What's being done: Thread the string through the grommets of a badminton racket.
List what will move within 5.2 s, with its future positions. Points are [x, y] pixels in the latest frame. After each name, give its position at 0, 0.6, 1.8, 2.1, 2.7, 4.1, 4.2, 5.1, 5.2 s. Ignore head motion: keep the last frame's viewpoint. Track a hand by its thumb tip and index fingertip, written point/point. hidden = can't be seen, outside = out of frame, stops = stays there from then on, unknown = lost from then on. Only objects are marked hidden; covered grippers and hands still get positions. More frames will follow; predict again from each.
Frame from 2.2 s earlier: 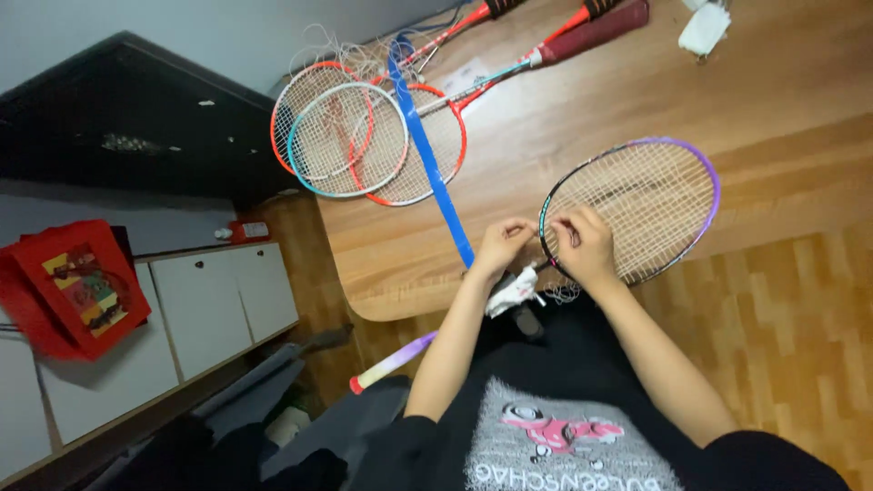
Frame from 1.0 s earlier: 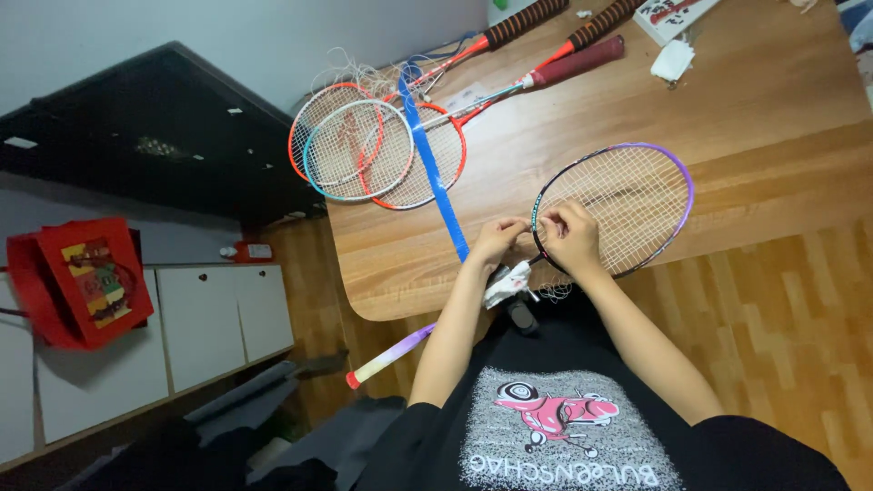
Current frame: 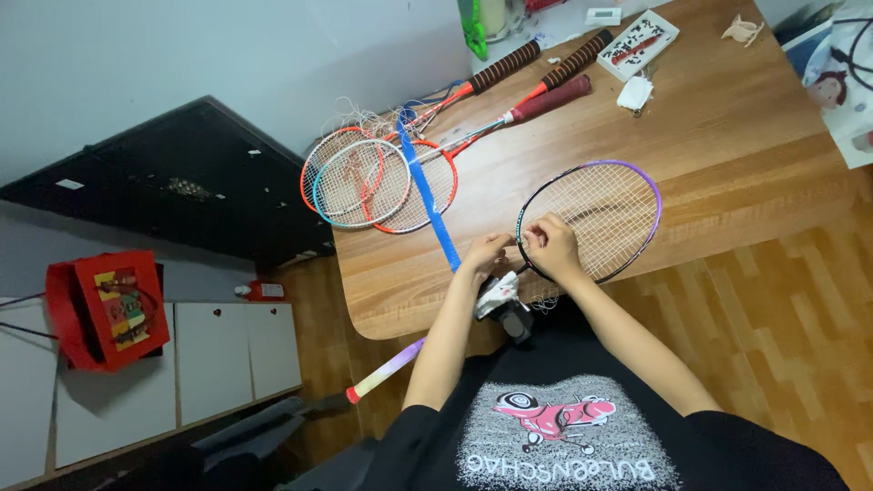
white racket string: [522, 235] [522, 234] [528, 232] [538, 229] stops
left hand: [514, 239]/[514, 239] [512, 238]/[513, 239] [520, 238]/[521, 234] [520, 239]/[529, 227] stops
right hand: [524, 234]/[527, 232] [524, 233]/[527, 231] [526, 230]/[528, 231] [539, 226]/[542, 227] stops

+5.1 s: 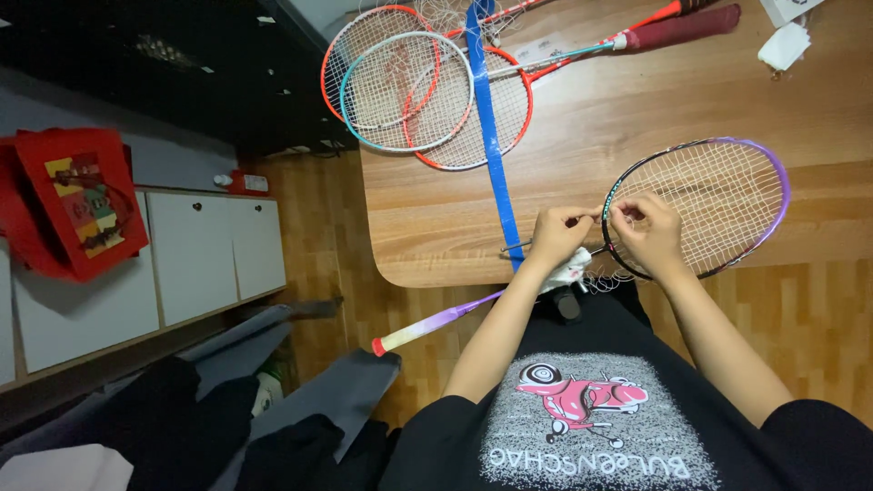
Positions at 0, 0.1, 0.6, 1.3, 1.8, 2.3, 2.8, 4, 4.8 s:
white racket string: [610, 210] [609, 210] [611, 208] [621, 209] [622, 214] [626, 215] [624, 219] [627, 216] [623, 211]
left hand: [587, 223]/[597, 214] [585, 221]/[600, 210] [597, 213]/[601, 209] [585, 210]/[593, 195] [619, 218]/[602, 204] [625, 224]/[609, 211] [624, 226]/[612, 213] [596, 232]/[601, 218] [613, 221]/[618, 210]
right hand: [613, 205]/[615, 208] [612, 207]/[615, 208] [616, 206]/[617, 210] [631, 209]/[633, 209] [633, 218]/[635, 215] [634, 216]/[639, 216] [636, 222]/[638, 222] [632, 217]/[632, 214] [627, 206]/[631, 210]

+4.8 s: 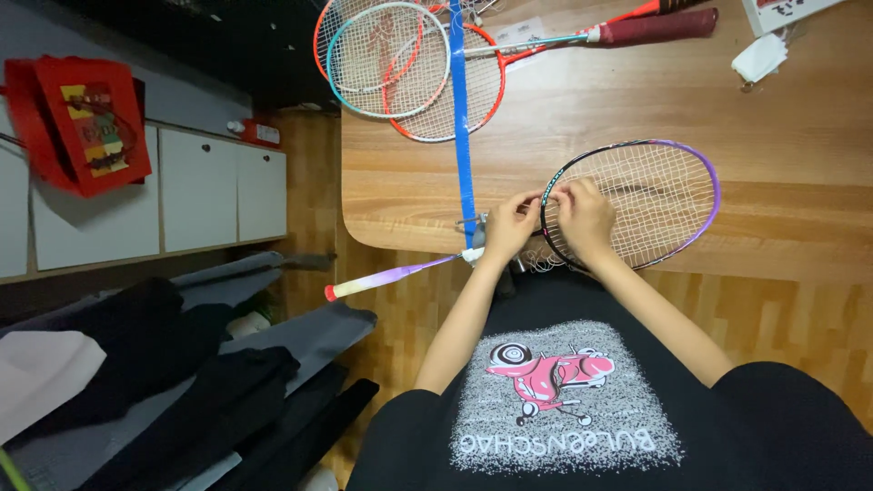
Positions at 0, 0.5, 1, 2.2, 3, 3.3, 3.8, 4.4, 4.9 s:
left hand: [536, 204]/[542, 194] [537, 213]/[543, 206] [538, 215]/[542, 202] [528, 209]/[536, 200] [520, 210]/[534, 199] [521, 209]/[535, 198] [519, 208]/[533, 198] [519, 209]/[533, 197] [530, 199]/[535, 198]
right hand: [554, 193]/[557, 197] [557, 198]/[557, 202] [544, 207]/[545, 209] [556, 202]/[560, 202] stops

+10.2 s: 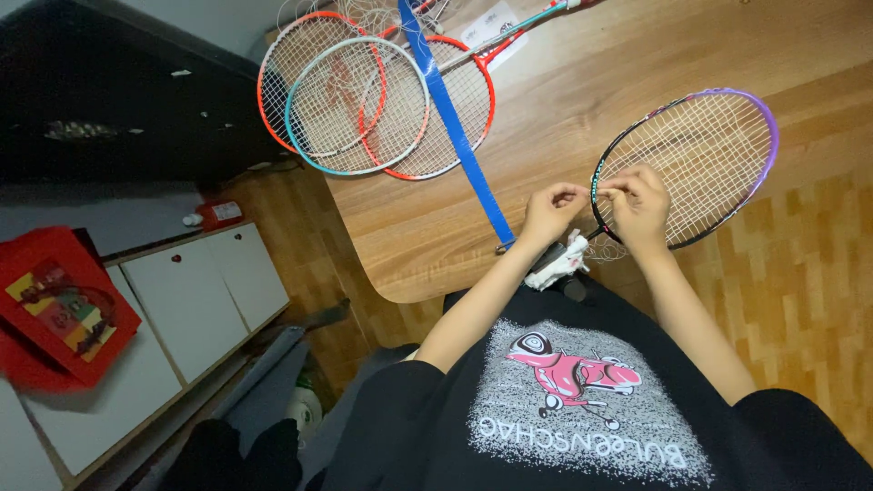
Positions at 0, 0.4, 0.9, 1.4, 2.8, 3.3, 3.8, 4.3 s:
white racket string: [599, 190] [597, 191] [596, 189] [595, 189] [587, 192] [588, 196] [585, 217] [592, 257]
left hand: [587, 201]/[586, 192] [588, 200]/[586, 192] [586, 200]/[584, 192] [582, 199]/[582, 191] [574, 200]/[574, 195] [571, 198]/[571, 193] [575, 216]/[578, 211] [549, 230]/[548, 226]
right hand: [600, 182]/[602, 185] [598, 183]/[602, 190] [598, 182]/[602, 187] [596, 183]/[602, 190] [590, 186]/[596, 191] [595, 191]/[598, 194] [595, 220]/[596, 213] [621, 266]/[616, 266]

